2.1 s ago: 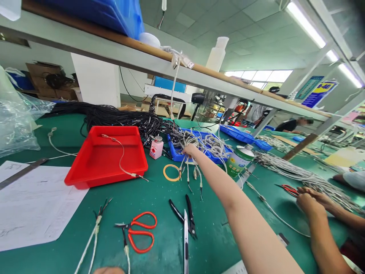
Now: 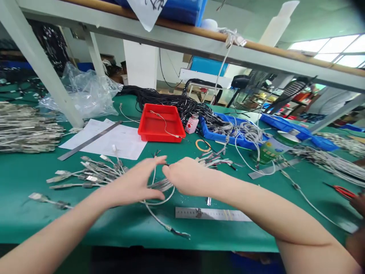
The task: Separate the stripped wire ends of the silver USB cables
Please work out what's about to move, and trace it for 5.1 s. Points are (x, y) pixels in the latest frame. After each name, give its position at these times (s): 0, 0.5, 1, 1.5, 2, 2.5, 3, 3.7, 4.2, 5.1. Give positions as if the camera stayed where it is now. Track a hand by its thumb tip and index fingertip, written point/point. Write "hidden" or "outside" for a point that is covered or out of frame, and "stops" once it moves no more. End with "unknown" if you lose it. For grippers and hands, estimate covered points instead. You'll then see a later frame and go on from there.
bundle of silver USB cables: (145, 183) (156, 180) (152, 174) (152, 179) (151, 178) (148, 178) (149, 178) (149, 173) (143, 171) (144, 171)
left hand: (162, 191)/(163, 159) (179, 170)/(176, 178) (174, 165)/(170, 174) (178, 169)/(175, 176) (174, 165)/(171, 173) (174, 166)/(172, 173) (171, 162)/(172, 170) (169, 162)/(168, 172) (164, 156)/(165, 168) (166, 158)/(163, 171)
right hand: (177, 177)/(172, 176) (192, 161)/(188, 164) (188, 165)/(184, 163) (171, 182)/(179, 185) (174, 181)/(170, 184) (175, 181)/(171, 185) (173, 181)/(174, 191) (176, 182)/(175, 193) (179, 139)/(179, 135) (170, 139)/(173, 137)

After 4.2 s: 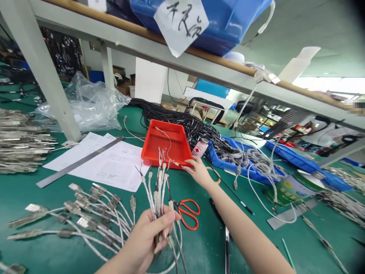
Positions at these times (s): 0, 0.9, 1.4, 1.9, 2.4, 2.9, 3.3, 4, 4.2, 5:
bundle of silver USB cables: (145, 228) (146, 228) (143, 228) (145, 231) (154, 240) (149, 235) stops
red plastic tray: (167, 144) (164, 141) (169, 134) stops
left hand: (176, 209)/(173, 221) (179, 213)/(172, 227) (180, 215)/(171, 227) (182, 217)/(172, 228) (190, 231)/(178, 243) (183, 218)/(175, 226) (182, 216)/(171, 228) (181, 216)/(168, 234) (183, 218)/(168, 240) (176, 210)/(178, 212)
right hand: (186, 166)/(185, 161) (175, 163)/(178, 161) (179, 163)/(181, 160) (197, 165)/(197, 160) (188, 226)/(186, 227) (180, 237)/(184, 238) (178, 240)/(186, 238) (182, 238)/(176, 245) (181, 240)/(175, 251) (195, 216)/(196, 230)

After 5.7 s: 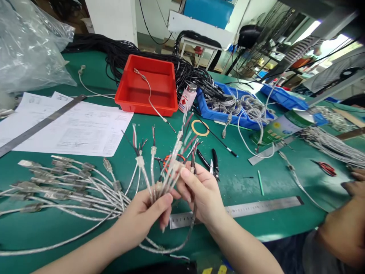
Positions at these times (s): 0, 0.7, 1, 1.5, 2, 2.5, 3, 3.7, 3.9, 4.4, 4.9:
bundle of silver USB cables: (140, 207) (123, 203) (122, 202) (140, 209) (141, 211) (139, 207) (132, 211) (137, 209) (136, 210) (128, 207) (128, 207)
left hand: (173, 191)/(177, 200) (158, 181)/(155, 185) (151, 173)/(161, 183) (174, 199)/(174, 217) (175, 199)/(174, 225) (157, 177)/(161, 182) (164, 178)/(161, 182) (179, 202)/(171, 198) (179, 217)/(177, 211) (172, 191)/(170, 188) (175, 196)/(174, 191)
right hand: (183, 168)/(179, 174) (155, 199)/(170, 195) (176, 176)/(175, 183) (176, 179)/(176, 170) (166, 185)/(168, 182) (167, 179)/(165, 180) (159, 189)/(168, 187) (176, 157)/(163, 168) (174, 156)/(156, 167) (235, 146)/(229, 142) (191, 165)/(198, 153)

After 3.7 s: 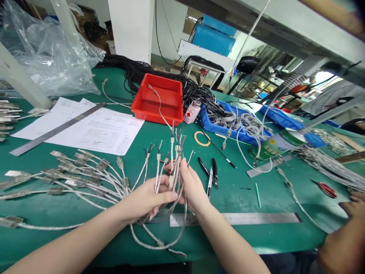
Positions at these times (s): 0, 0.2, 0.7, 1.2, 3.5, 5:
bundle of silver USB cables: (145, 199) (145, 200) (138, 196) (137, 198) (127, 188) (137, 191)
single silver USB cable: hidden hidden hidden (176, 199) hidden (172, 115)
left hand: (182, 195)/(174, 194) (181, 206)/(180, 204) (177, 185)/(174, 185) (178, 191)/(177, 189) (156, 155)/(161, 161) (173, 179)/(165, 192)
right hand: (181, 158)/(168, 168) (179, 158)/(162, 167) (231, 153)/(226, 151) (193, 166)/(199, 158) unknown

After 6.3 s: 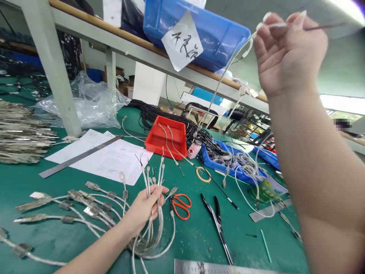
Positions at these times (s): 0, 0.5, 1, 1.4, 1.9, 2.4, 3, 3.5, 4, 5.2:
bundle of silver USB cables: (140, 217) (144, 220) (151, 227) (161, 226) (166, 228) (167, 231) (160, 234) (161, 235) (160, 233) (160, 232)
single silver USB cable: (220, 82) (179, 152) stops
left hand: (166, 184)/(168, 192) (171, 192)/(174, 198) (180, 209)/(181, 221) (183, 222)/(185, 235) (184, 232)/(185, 249) (185, 241)/(185, 262) (185, 242)/(188, 252) (185, 243)/(189, 255) (185, 243)/(190, 255) (195, 249)/(181, 273)
right hand: (299, 17)/(288, 57) (186, 159)/(187, 161) (199, 170)/(190, 168) (203, 193)/(200, 196) (207, 195)/(206, 193) (208, 195)/(207, 201) (180, 209)/(177, 203) (180, 206)/(181, 206) (180, 205)/(176, 207) (181, 209)/(175, 206)

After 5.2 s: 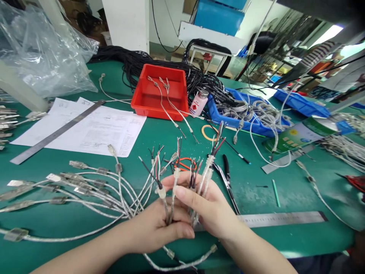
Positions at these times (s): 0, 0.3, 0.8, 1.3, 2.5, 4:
bundle of silver USB cables: (151, 217) (153, 218) (154, 217) (154, 216) (146, 224) hidden
left hand: (199, 231)/(184, 247) (197, 229)/(185, 245) (197, 235)/(181, 243) (186, 210)/(184, 229) (161, 175)/(156, 188) (178, 206)/(184, 197)
right hand: (177, 189)/(169, 184) (176, 187)/(179, 188) (177, 188)/(182, 188) (173, 185)/(171, 185) (169, 191)/(158, 200) unknown

